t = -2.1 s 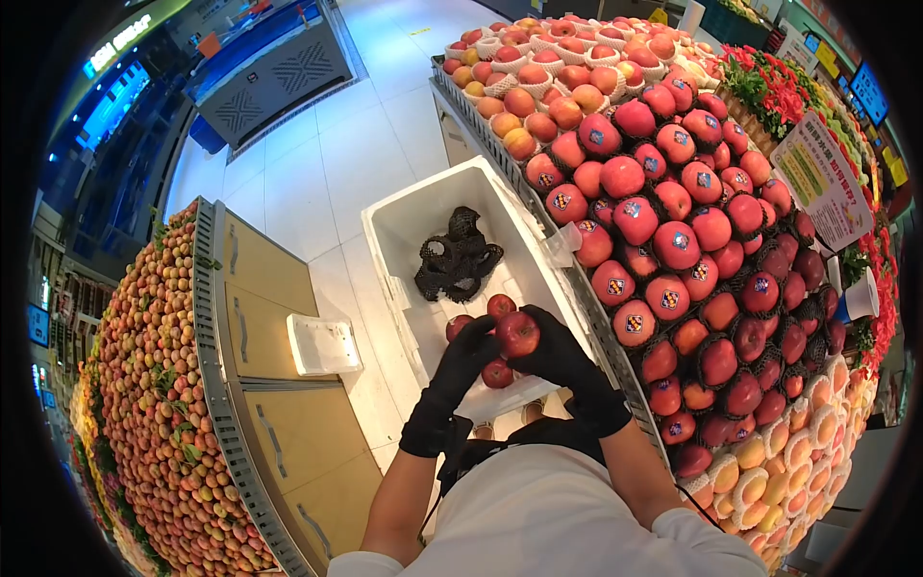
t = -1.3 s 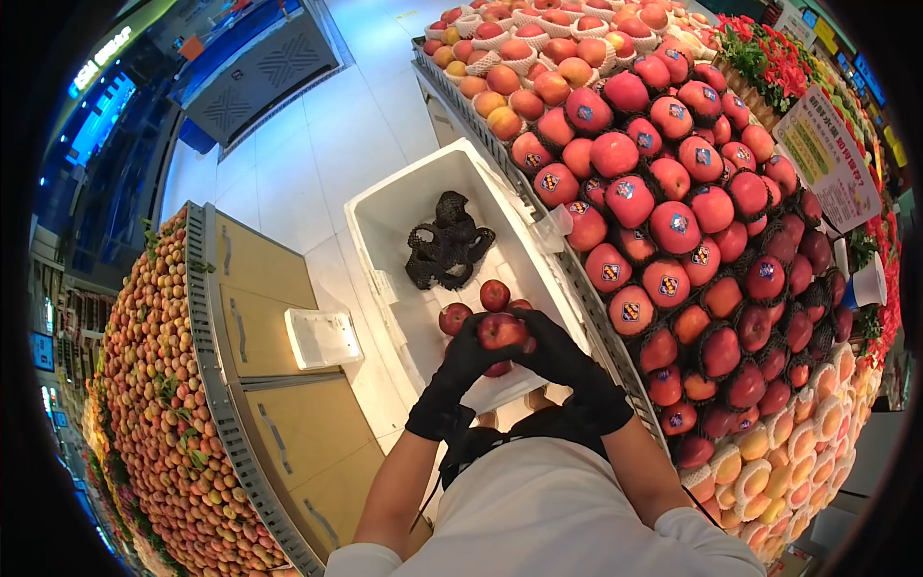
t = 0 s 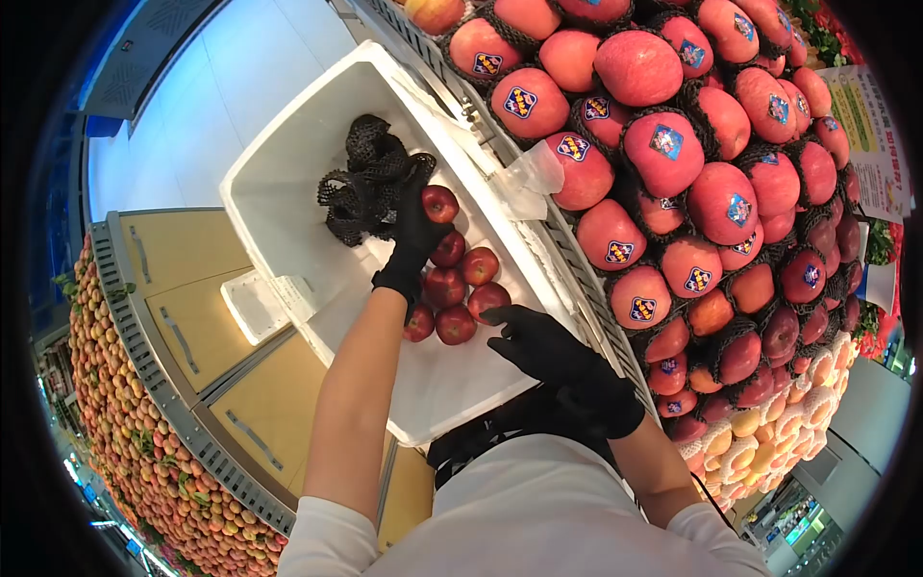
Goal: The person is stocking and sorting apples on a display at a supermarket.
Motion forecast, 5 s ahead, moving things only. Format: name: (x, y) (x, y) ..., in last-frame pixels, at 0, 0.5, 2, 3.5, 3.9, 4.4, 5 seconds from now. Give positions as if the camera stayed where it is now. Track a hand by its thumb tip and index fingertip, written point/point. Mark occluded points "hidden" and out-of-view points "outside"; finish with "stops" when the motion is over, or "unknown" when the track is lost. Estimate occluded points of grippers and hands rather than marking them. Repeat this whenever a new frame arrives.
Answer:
right hand: (491, 346)/(487, 316) (490, 339)/(488, 314) (517, 391)/(528, 345) (633, 453)/(653, 453) (710, 456)/(708, 448) (739, 450)/(738, 449) (737, 447)/(740, 439)

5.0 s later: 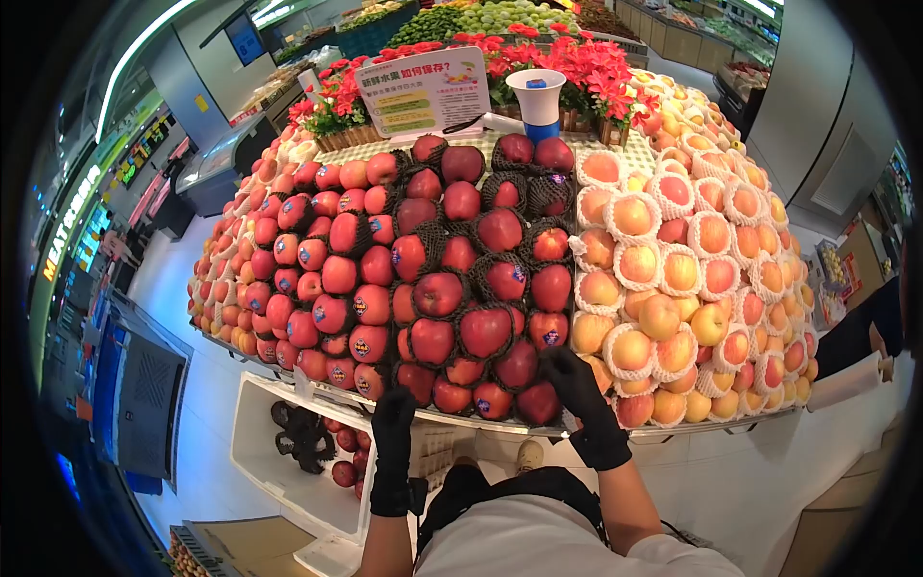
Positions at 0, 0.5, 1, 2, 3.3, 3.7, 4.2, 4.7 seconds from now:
red apple with blue sticker: (410, 257) (410, 257) (410, 257) (401, 239) (499, 312) (482, 328) (444, 324) (454, 320)
black foam net sleeve: (428, 245) (428, 245) (428, 245) (419, 226) (488, 284) (490, 293) (456, 291) (447, 287)
left hand: (412, 404)/(405, 393) (406, 345)/(398, 324) (409, 296)/(384, 266) (418, 256)/(386, 223) (463, 336)/(436, 281) (455, 336)/(447, 295) (421, 321)/(440, 304) (436, 329)/(424, 289)
right hand: (544, 366)/(543, 359) (535, 364)/(536, 351) (520, 364)/(523, 343) (514, 369)/(520, 348) (522, 321)/(500, 304) (498, 335)/(495, 305) (459, 331)/(490, 297) (437, 347)/(472, 301)

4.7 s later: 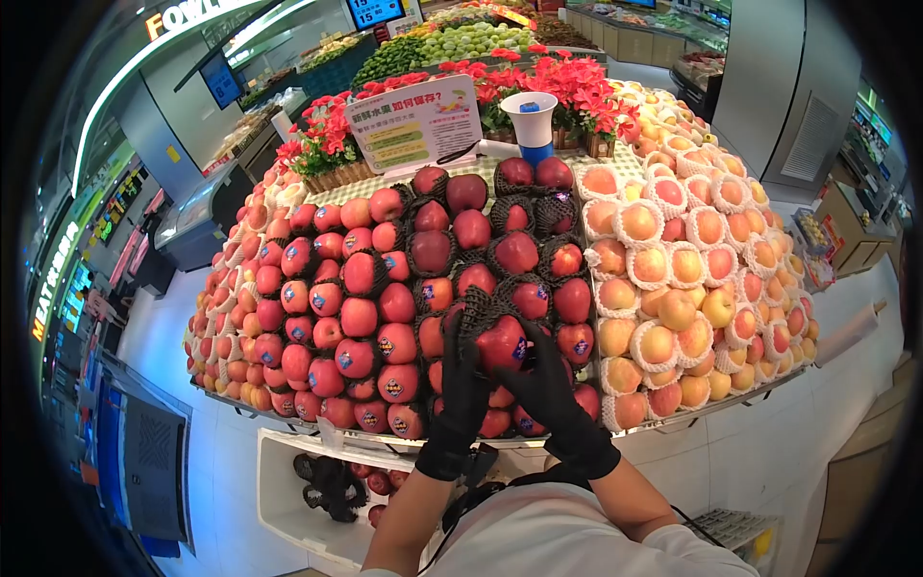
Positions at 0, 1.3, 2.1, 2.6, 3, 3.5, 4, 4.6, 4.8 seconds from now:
red apple with blue sticker: (500, 345) (522, 351) (508, 334) (544, 330) (566, 347) (610, 343) (595, 342) (542, 376) (517, 395)
black foam net sleeve: (483, 314) (484, 327) (481, 354) (506, 322) (533, 307) (574, 355) (559, 366) (466, 432) (449, 460)
left hand: (490, 355)/(471, 319) (456, 333)/(460, 309) (504, 360)/(489, 327) (502, 340)/(500, 319) (521, 345)/(514, 317) (561, 352)/(556, 329) (532, 366)/(527, 345) (443, 435)/(443, 415) (430, 459)/(428, 439)
right hand: (494, 373)/(519, 323) (500, 378)/(534, 325) (505, 372)/(540, 313) (541, 367)/(561, 309) (556, 382)/(572, 317) (625, 357)/(607, 326) (575, 387)/(594, 332) (540, 408)/(546, 345) (514, 428)/(518, 365)

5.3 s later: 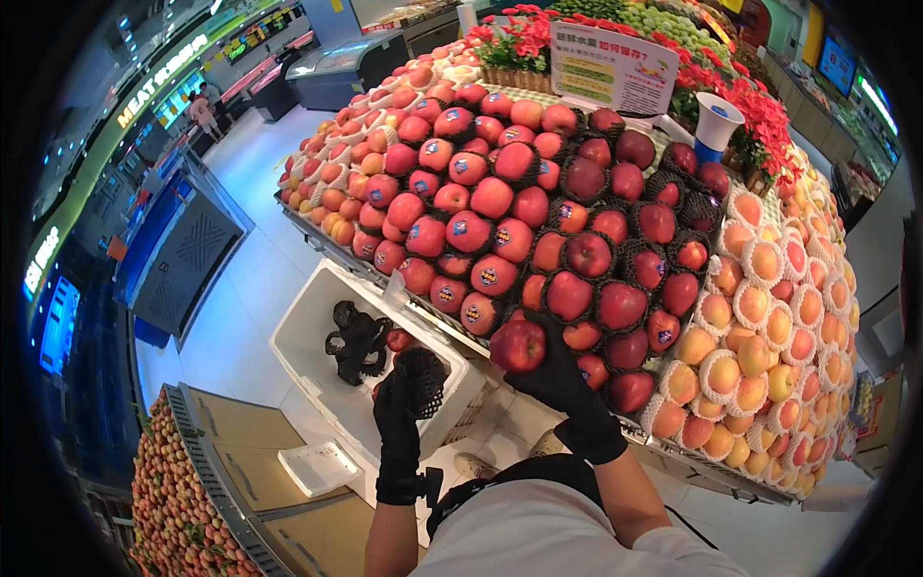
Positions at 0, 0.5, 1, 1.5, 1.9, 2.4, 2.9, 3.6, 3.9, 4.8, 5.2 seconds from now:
red apple with blue sticker: (518, 346) (415, 381) (358, 382) (333, 362) (354, 355) (372, 362) (379, 369) stops
black foam net sleeve: (420, 381) (348, 420) (332, 442) (327, 453) (332, 451) (349, 453) (355, 458) (347, 444) (344, 435) (385, 379) (366, 352)
left hand: (401, 375)/(415, 362) (302, 425)/(313, 411) (277, 451)/(286, 440) (271, 455)/(279, 442) (276, 440)/(284, 430) (290, 429)/(298, 421) (298, 430)/(304, 426) (290, 417)/(298, 410) (293, 414)/(300, 406) (321, 395)/(325, 387) (300, 422)/(305, 415)
right hand: (505, 374)/(530, 314) (403, 406)/(416, 361) (353, 406)/(356, 358) (338, 378)/(324, 348) (363, 366)/(341, 346) (376, 367)/(360, 354) (380, 367)/(368, 362) (350, 346)/(353, 351) (366, 356)/(360, 350) (348, 352)/(357, 356) (332, 332)/(340, 334)

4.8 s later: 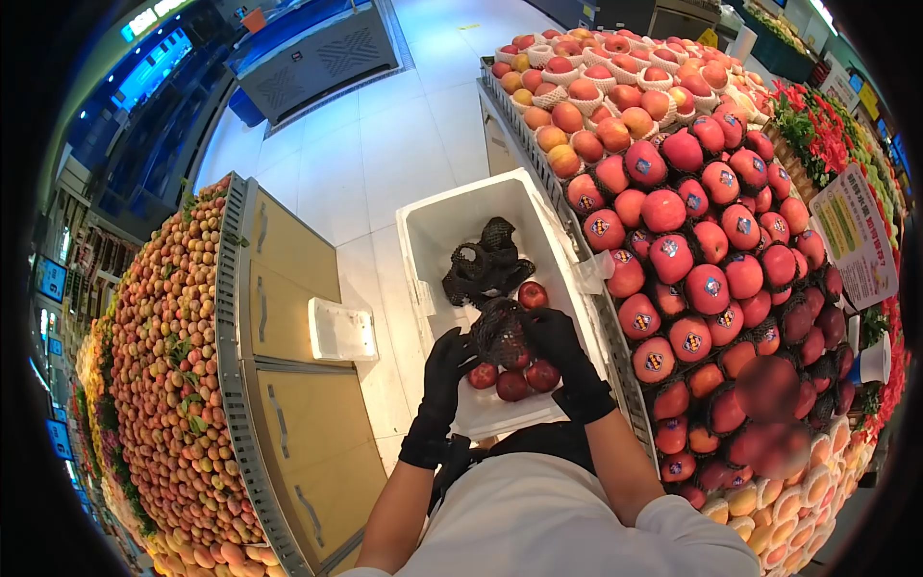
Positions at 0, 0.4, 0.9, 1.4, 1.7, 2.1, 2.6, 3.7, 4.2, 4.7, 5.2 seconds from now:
black foam net sleeve: (502, 333) (497, 290) (452, 240) stops
left hand: (458, 345)/(460, 330) (411, 359)/(415, 346) (384, 368)/(390, 356) (389, 354)/(397, 340) (389, 350)/(398, 336) (389, 360)/(399, 352) (426, 362)/(432, 355) (614, 448)/(614, 436) (658, 465)/(663, 454) (698, 422)/(703, 411) (709, 402)/(715, 391)
right hand: (521, 317)/(522, 322) (509, 275)/(512, 280) (466, 239)/(475, 230) (490, 271)/(492, 266) (521, 306)/(520, 298) (552, 351)/(556, 335) (603, 404)/(609, 387) (719, 506)/(705, 510) (718, 518)/(710, 514) (723, 498)/(729, 492) (721, 481)/(743, 474)

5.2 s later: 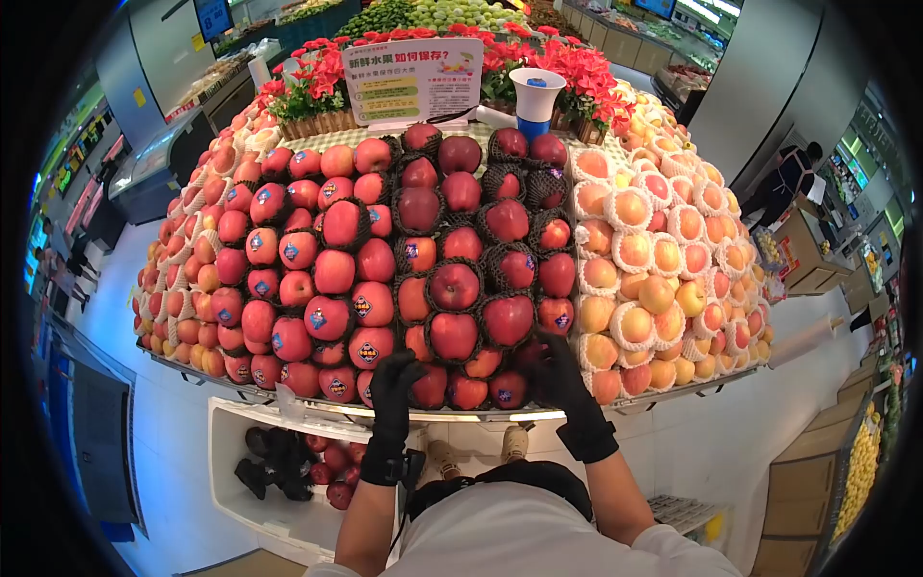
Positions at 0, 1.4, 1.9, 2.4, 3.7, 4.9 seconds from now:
large red apple in black net: (508, 319) (503, 321) (513, 319) (525, 316) (518, 319) (528, 324)
left hand: (413, 369)/(408, 357) (448, 366)/(445, 356) (454, 358)/(449, 348) (520, 341)/(508, 300) (502, 340)/(482, 302) (509, 348)/(509, 316)
right hand: (526, 364)/(535, 332) (517, 336)/(500, 295) (524, 338)/(512, 297) (532, 346)/(540, 282) (537, 344)/(550, 286) (544, 341)/(544, 300)

